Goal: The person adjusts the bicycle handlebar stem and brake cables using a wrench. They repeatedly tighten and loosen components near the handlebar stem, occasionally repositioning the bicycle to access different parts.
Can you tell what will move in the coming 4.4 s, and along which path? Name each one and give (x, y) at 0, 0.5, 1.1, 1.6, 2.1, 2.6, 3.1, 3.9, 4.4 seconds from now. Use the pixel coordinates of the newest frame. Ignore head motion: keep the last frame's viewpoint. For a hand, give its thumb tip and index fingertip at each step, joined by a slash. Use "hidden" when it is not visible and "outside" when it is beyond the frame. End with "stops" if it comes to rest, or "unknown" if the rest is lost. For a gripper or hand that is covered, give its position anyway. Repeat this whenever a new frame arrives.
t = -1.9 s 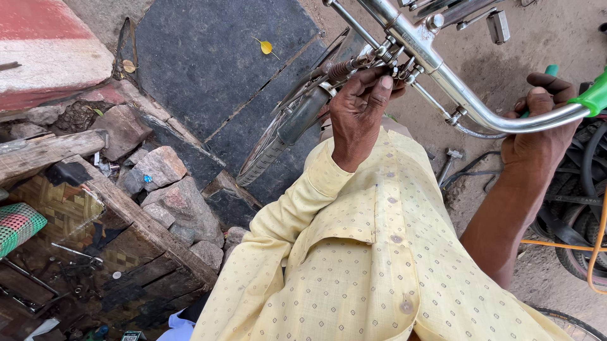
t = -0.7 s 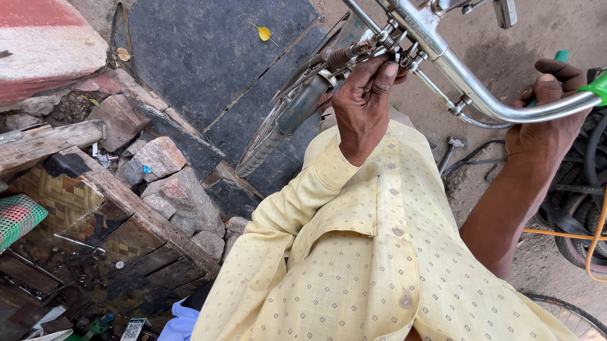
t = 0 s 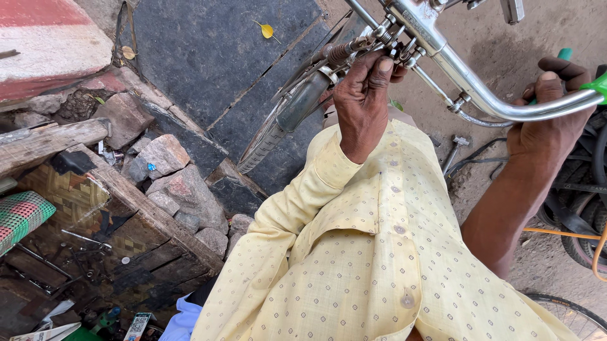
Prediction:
bicycle with chrome handlebar and green grips: (405, 25) (408, 22) (417, 23) (414, 20) (418, 17) (414, 13) (412, 18) (407, 23) (414, 26)
right hand: (542, 79)/(549, 71) (575, 82)/(571, 75) (569, 52)/(564, 38) (558, 55)/(554, 40) (503, 52)/(496, 46) (415, 68)/(429, 32) (424, 80)/(408, 59) (429, 73)/(422, 42) (428, 70)/(420, 48)

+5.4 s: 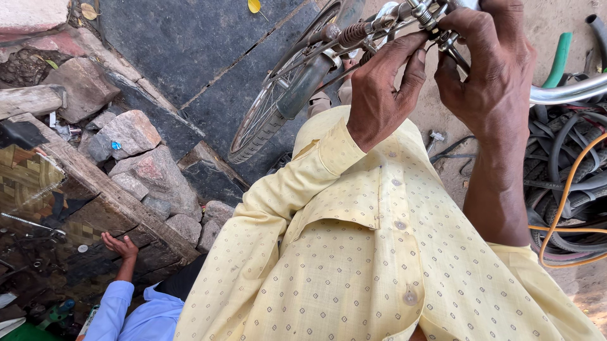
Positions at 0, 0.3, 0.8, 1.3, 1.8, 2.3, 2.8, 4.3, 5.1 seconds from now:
bicycle with chrome handlebar and green grips: (441, 11) (442, 9) (456, 21) (466, 22) (449, 32) (465, 21) (469, 4) outside (326, 35)
left hand: (420, 56)/(422, 33) (421, 57)/(422, 32) (418, 37)/(452, 6) (412, 31)/(441, 13) (396, 45)/(412, 18) (396, 45)/(409, 7) outside outside outside
right hand: (461, 62)/(457, 38) (457, 61)/(450, 36) (451, 62)/(451, 41) (452, 60)/(444, 34) (452, 55)/(458, 33) (457, 47)/(487, 9) (589, 64)/(606, 69) unknown

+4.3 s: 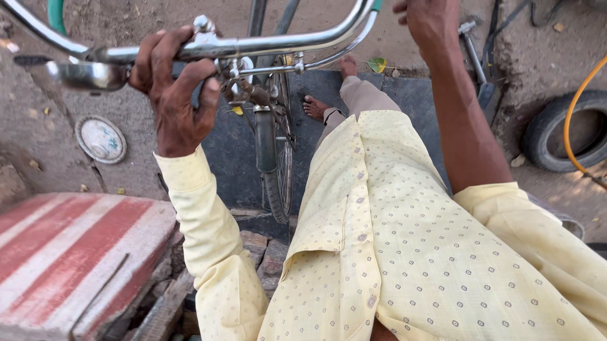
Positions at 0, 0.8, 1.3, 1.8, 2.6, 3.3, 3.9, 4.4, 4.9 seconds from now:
bicycle with chrome handlebar and green grips: (237, 62) (246, 102) (221, 111) (246, 98) (296, 107) (291, 79) (297, 73) (287, 80) (287, 80)
small metal nut: hidden hidden hidden hidden (433, 91) (468, 80) (393, 108) (335, 130) (333, 115)
left hand: (215, 80)/(213, 77) (302, 54)/(295, 59) (308, 38)/(298, 50) (295, 63)/(292, 69) (229, 135)/(227, 130) (264, 85)/(261, 71) (288, 78)/(282, 69) (314, 127)/(316, 116) (330, 125)/(328, 112)

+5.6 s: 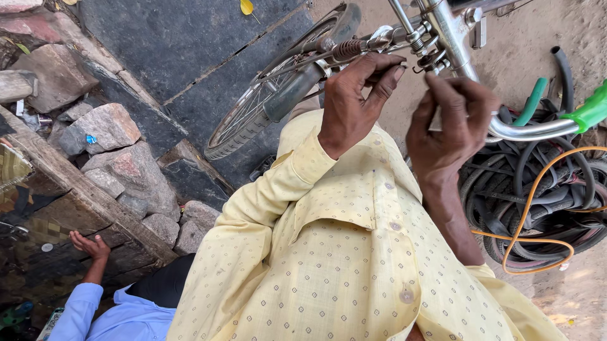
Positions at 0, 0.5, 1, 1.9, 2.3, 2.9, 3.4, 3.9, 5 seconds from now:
bicycle with chrome handlebar and green grips: (438, 30) (445, 31) (443, 32) (433, 28) (438, 21) (428, 20) (423, 20) (418, 22) (424, 25)
small metal nut: (404, 64) (416, 56) (417, 60) (407, 48) (403, 38) (405, 38) (398, 42) (394, 37) (386, 40)
left hand: (399, 72)/(398, 60) (409, 68)/(408, 56) (413, 68)/(409, 61) (402, 57)/(400, 57) (396, 50)/(391, 50) (399, 49)/(394, 47) (389, 53)/(387, 46) (386, 50)/(383, 46) (378, 48)/(365, 44)
right hand: (428, 86)/(434, 72) (436, 72)/(455, 49) (429, 74)/(442, 53) (419, 71)/(430, 48) (567, 88)/(567, 79) (520, 87)/(555, 73) (516, 88)/(549, 73) (529, 93)/(544, 81) (391, 66)/(431, 18)

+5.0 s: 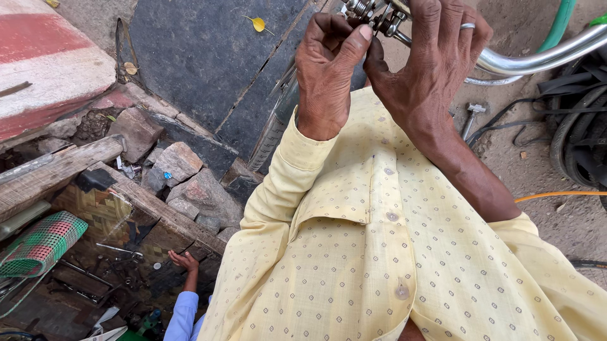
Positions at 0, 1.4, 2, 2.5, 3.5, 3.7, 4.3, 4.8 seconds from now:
bicycle with chrome handlebar and green grips: (387, 9) (390, 1) (386, 1) outside outside outside outside outside
small metal nut: (371, 26) (377, 18) (375, 16) (374, 8) (388, 18) (389, 16) (385, 13) (381, 12)
left hand: (362, 36)/(350, 34) (369, 32)/(355, 44) (367, 30)/(369, 20) (369, 25)/(377, 20) (381, 30)/(386, 24) (380, 27)/(388, 20) (381, 26)/(393, 14) (377, 26)/(392, 14)
right hand: (385, 51)/outside (385, 47)/(396, 13) (387, 44)/(397, 20) (387, 38)/(389, 3) (408, 42)/(425, 2) (417, 34)/outside outside/(590, 8) (582, 18)/outside

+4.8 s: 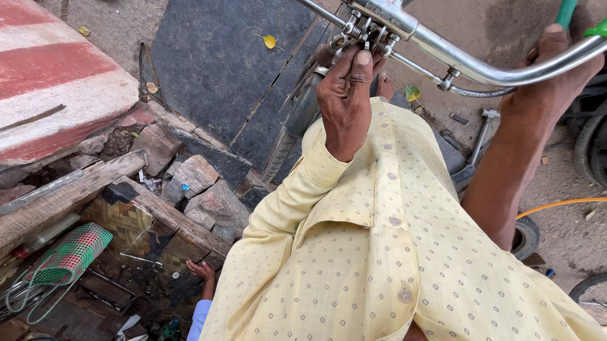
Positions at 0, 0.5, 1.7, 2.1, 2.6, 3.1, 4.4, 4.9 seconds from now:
left hand: (364, 60)/(377, 48) (357, 59)/(374, 50) (363, 69)/(370, 59) (360, 66)/(366, 56) (364, 65)/(373, 64) (365, 61)/(373, 56) (371, 54)/(377, 49) (366, 57)/(376, 46)
right hand: (552, 35)/(583, 10) (550, 30)/(579, 11) (545, 47)/(573, 29) (545, 43)/(567, 22) (555, 43)/(571, 30) (572, 39)/(542, 48) (581, 29)/(544, 44) (547, 35)/(545, 14)

